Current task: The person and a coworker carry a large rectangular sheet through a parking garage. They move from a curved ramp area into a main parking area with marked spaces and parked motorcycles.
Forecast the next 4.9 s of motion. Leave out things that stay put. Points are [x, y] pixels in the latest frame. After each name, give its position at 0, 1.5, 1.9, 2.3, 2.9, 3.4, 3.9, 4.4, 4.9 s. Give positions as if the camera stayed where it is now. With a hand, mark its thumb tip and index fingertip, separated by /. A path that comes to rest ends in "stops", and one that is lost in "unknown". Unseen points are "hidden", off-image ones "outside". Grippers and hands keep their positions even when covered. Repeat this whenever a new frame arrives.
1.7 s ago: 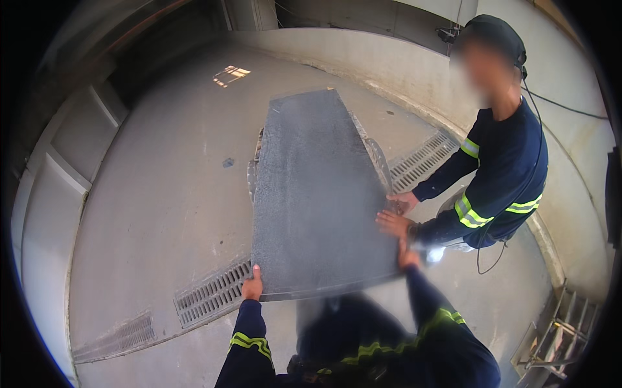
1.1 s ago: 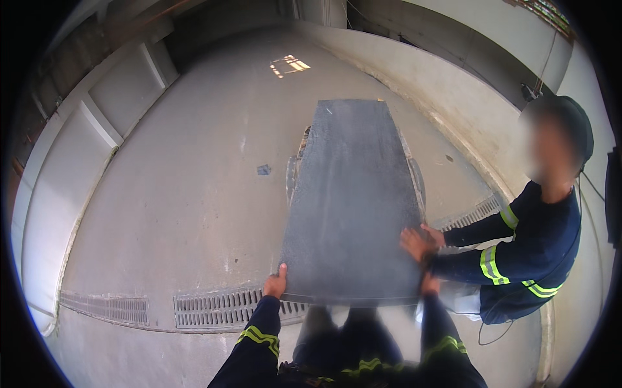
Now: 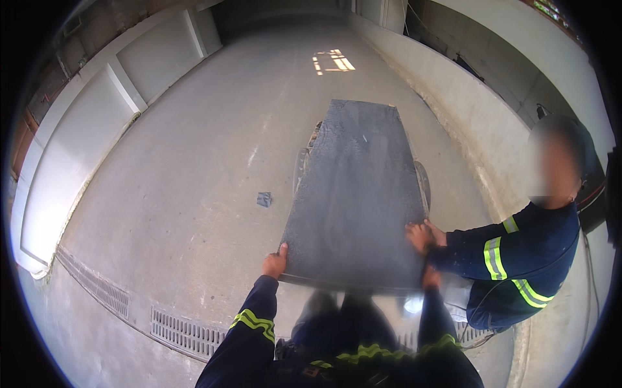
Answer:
large dark gray rectangular sheet: [358, 194] [347, 111] [339, 100] [335, 90] [334, 78] [335, 71] [337, 63] [338, 64] [337, 54]
two-wheeled cart: [360, 180] [348, 104] [341, 92] [337, 83] [337, 73] [337, 67] [338, 60] [339, 61] [338, 51]
left hand: [286, 245]/[278, 259] [302, 137]/[295, 150] [297, 119]/[292, 131] [295, 105]/[290, 116] [300, 91]/[295, 100] [305, 79]/[300, 87] [310, 72]/[307, 79] [314, 70]/[311, 77] [315, 60]/[313, 66]
right hand: [428, 273]/[430, 270] [393, 164]/[396, 163] [382, 147]/[385, 145] [373, 127]/[376, 131] [366, 109]/[370, 110] [366, 99]/[369, 99] [364, 86]/[366, 87] [362, 84]/[364, 83] unknown

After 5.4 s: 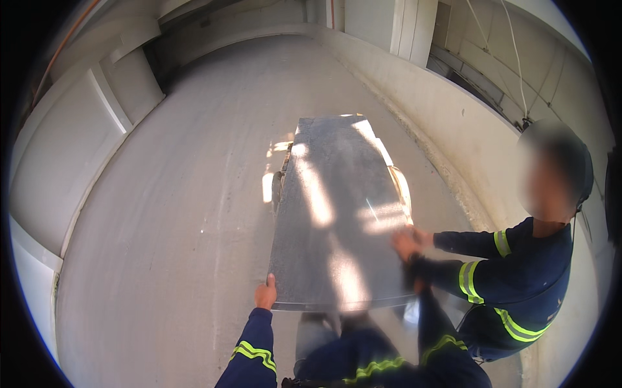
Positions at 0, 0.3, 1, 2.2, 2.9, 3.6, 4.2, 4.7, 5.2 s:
large dark gray rectangular sheet: [339, 210] [333, 171] [325, 128] [314, 96] [313, 87] [308, 80] [308, 77] [307, 75] [307, 64]
two-wheeled cart: [340, 194] [334, 158] [324, 119] [313, 90] [314, 82] [310, 75] [310, 72] [309, 71] [310, 60]
left hand: [272, 273]/[267, 287] [274, 226]/[269, 242] [280, 164]/[275, 179] [284, 111]/[281, 122] [286, 98]/[282, 107] [279, 89]/[275, 98] [276, 88]/[272, 96] [273, 84]/[269, 92] [273, 73]/[269, 82]

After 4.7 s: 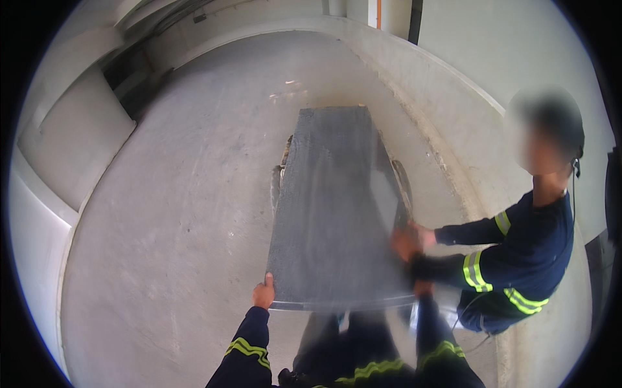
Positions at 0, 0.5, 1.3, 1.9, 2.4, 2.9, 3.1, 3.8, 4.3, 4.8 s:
large dark gray rectangular sheet: [338, 204] [335, 179] [336, 147] [320, 112] [302, 78] [298, 60] [296, 52] [296, 25] [296, 17] [292, 15]
two-wheeled cart: [340, 188] [338, 161] [339, 130] [323, 96] [307, 64] [300, 48] [299, 42] [297, 18] [297, 11] [293, 10]
left hand: [270, 274]/[265, 287] [259, 258]/[256, 276] [245, 215]/[243, 236] [228, 177]/[227, 198] [213, 127]/[211, 149] [221, 108]/[218, 128] [223, 94]/[221, 114] [243, 45]/[239, 61] [253, 29]/[251, 42] [253, 28]/[252, 40]
right hand: [416, 282]/[418, 276] [426, 275]/[428, 265] [428, 244]/[431, 240] [410, 218]/[419, 213] [389, 164]/[397, 158] [371, 129]/[383, 125] [360, 108]/[372, 106] [348, 53]/[354, 53] [345, 39]/[349, 39] [332, 35]/[335, 37]

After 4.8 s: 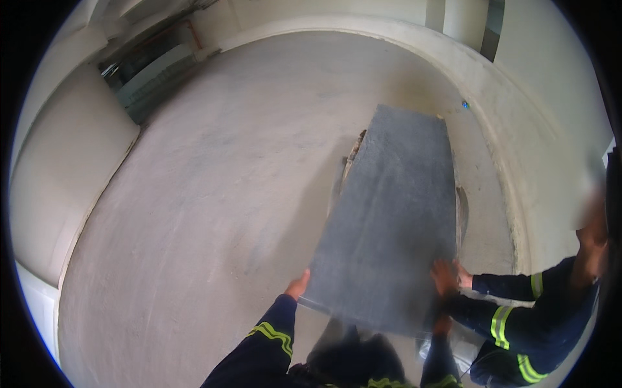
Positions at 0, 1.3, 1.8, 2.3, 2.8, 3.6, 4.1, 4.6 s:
large dark gray rectangular sheet: [394, 215] [398, 218] [397, 201] [396, 176] [396, 163] [385, 149] [377, 146] [374, 144]
two-wheeled cart: [398, 196] [402, 202] [401, 185] [397, 162] [398, 150] [382, 135] [373, 134] [372, 131]
left hand: [309, 272]/[303, 283] [311, 280]/[305, 291] [317, 266]/[310, 280] [333, 234]/[327, 250] [341, 216]/[331, 233] [346, 198]/[340, 215] [345, 192]/[339, 208] [342, 187]/[336, 203]
right hand: [441, 316]/[443, 314] [442, 314]/[447, 312] [443, 297]/[448, 297] [448, 262]/[450, 261] [448, 234]/[451, 232] [438, 197]/[438, 193] [428, 187]/[424, 182] [422, 186]/[420, 182]

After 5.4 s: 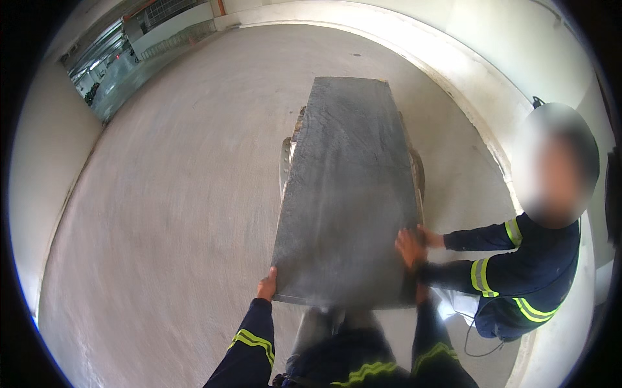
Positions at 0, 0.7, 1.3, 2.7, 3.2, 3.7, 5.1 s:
large dark gray rectangular sheet: [349, 187] [354, 196] [348, 209] [350, 237] [354, 230] [350, 230] [335, 246]
two-wheeled cart: [351, 170] [354, 177] [348, 191] [347, 218] [350, 214] [346, 214] [332, 231]
left hand: [274, 266]/[271, 279] [290, 285]/[288, 295] [286, 298]/[282, 310] [310, 334]/[308, 340] [322, 325]/[318, 330] [316, 325]/[314, 331] [311, 331]/[307, 335]
right hand: [418, 286]/[418, 279] [425, 277]/[427, 271] [419, 286]/[422, 280] [427, 291]/[428, 285] [433, 279]/[433, 274] [426, 285]/[426, 282] [411, 288]/[416, 278]

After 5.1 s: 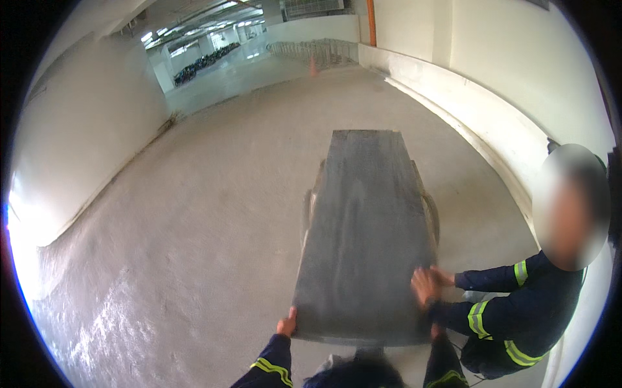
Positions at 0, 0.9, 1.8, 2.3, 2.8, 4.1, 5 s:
large dark gray rectangular sheet: [365, 233] [333, 200] [322, 205] [299, 199] [299, 194] [288, 185] [272, 186]
two-wheeled cart: [369, 215] [333, 186] [323, 191] [302, 187] [302, 182] [291, 174] [275, 175]
left hand: [295, 310]/[289, 315] [280, 265]/[277, 273] [269, 261]/[267, 272] [248, 251]/[247, 257] [246, 248]/[246, 242] [235, 231]/[232, 235] [216, 229]/[215, 232]
right hand: [425, 319]/[434, 310] [395, 278]/[398, 276] [377, 277]/[382, 275] [345, 268]/[350, 267] [338, 265]/[344, 264] [325, 255]/[331, 254] [312, 261]/[319, 261]

